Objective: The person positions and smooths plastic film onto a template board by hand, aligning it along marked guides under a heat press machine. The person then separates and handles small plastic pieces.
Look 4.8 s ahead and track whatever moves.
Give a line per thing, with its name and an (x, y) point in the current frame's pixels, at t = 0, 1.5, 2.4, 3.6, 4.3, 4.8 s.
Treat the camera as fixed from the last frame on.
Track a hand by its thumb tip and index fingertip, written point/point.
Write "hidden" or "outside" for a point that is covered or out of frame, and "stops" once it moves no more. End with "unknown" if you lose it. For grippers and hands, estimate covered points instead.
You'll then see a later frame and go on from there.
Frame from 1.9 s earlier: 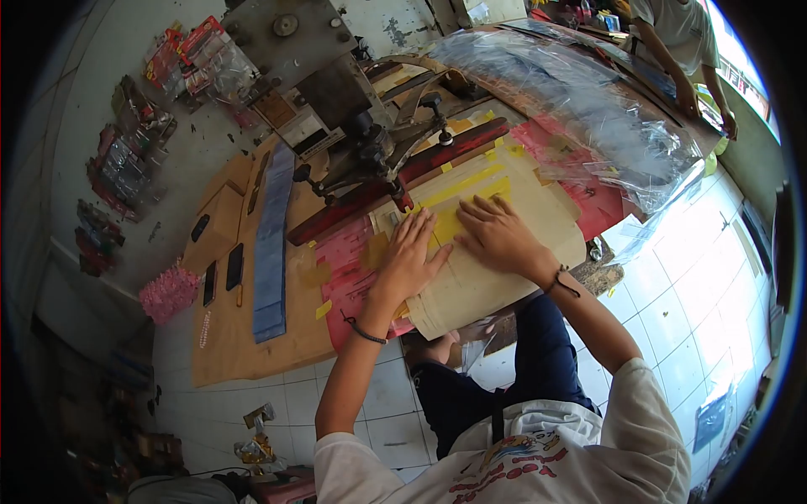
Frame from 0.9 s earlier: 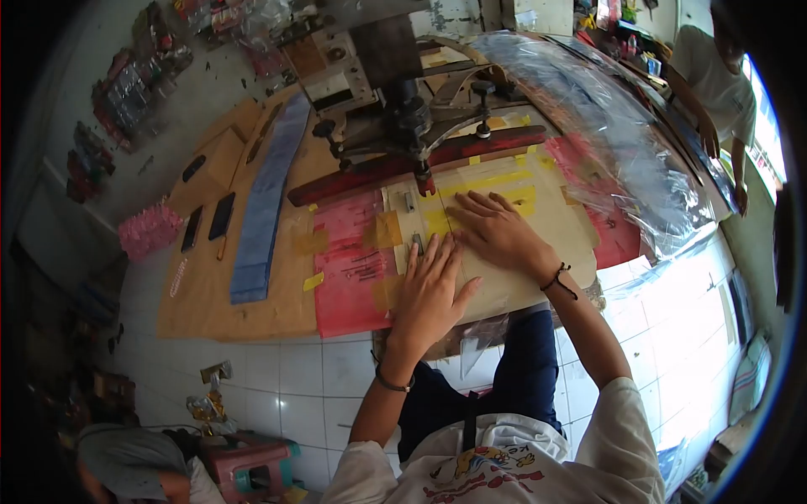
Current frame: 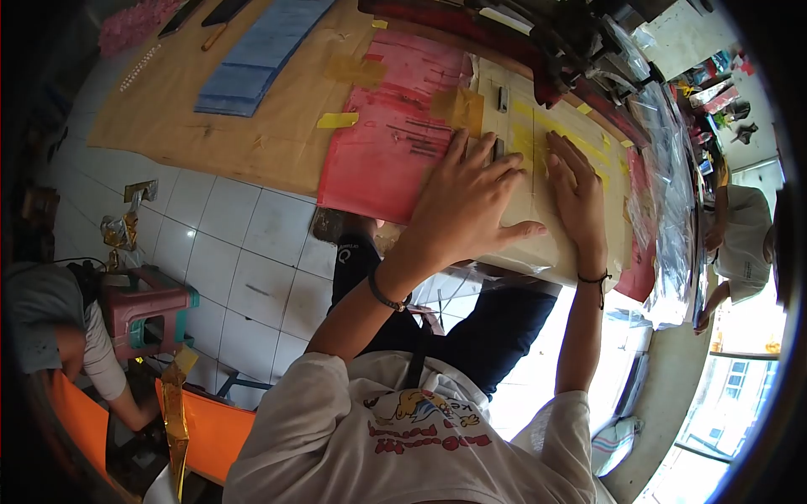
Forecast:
left hand: (536, 230)/(514, 169) (526, 195)/(520, 151) (522, 192)/(519, 149) (512, 199)/(516, 163) stops
right hand: (552, 158)/(549, 137) (542, 180)/(549, 141) (553, 179)/(554, 157) stops

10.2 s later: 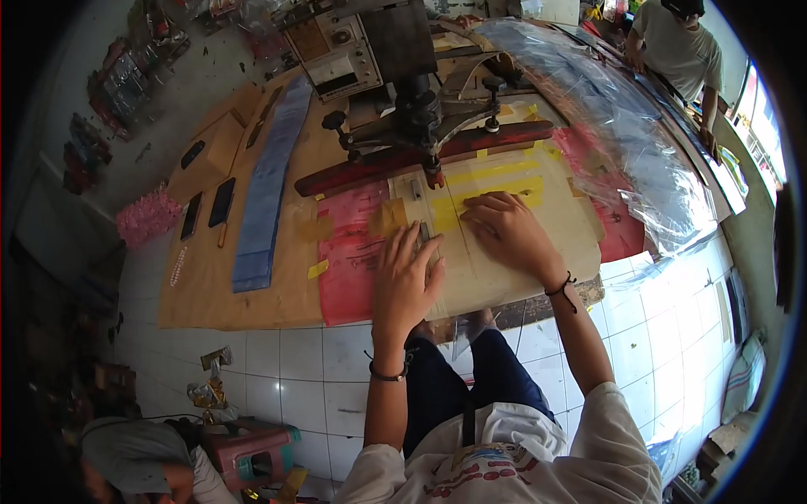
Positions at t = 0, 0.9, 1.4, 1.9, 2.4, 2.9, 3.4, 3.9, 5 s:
clear plastic film sheet: (467, 257) (467, 257) (467, 257) (467, 257) (460, 268) (460, 271) (374, 349) (394, 336) (392, 366)
right hand: (479, 226)/(470, 217) (480, 229)/(470, 218) (464, 245)/(456, 217) (457, 244)/(460, 201) (487, 246)/(498, 207) (502, 252)/(508, 215) stops

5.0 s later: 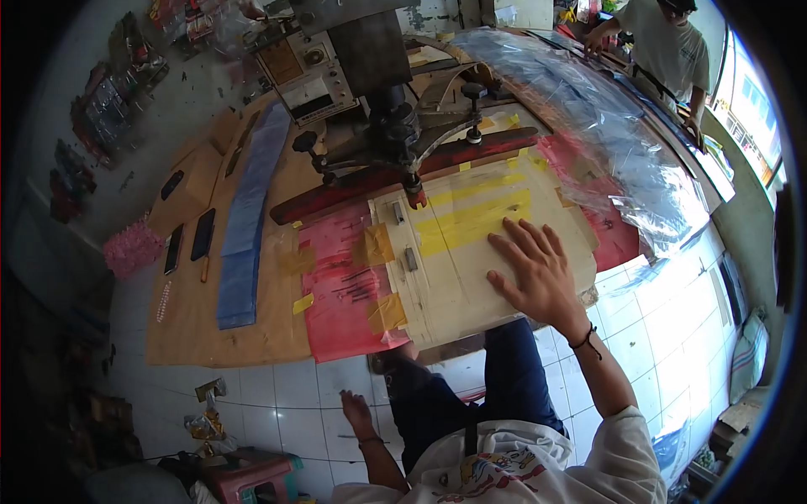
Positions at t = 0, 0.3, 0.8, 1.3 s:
clear plastic film sheet: (388, 391) (361, 428) (454, 348) (455, 330)
left hand: (346, 393)/(349, 389) (258, 427)/(266, 421) (449, 284)/(452, 264) (419, 259)/(414, 238)
right hand: (495, 273)/(499, 235) (482, 333)/(487, 292) (461, 403)/(446, 347) (467, 340)/(467, 291)

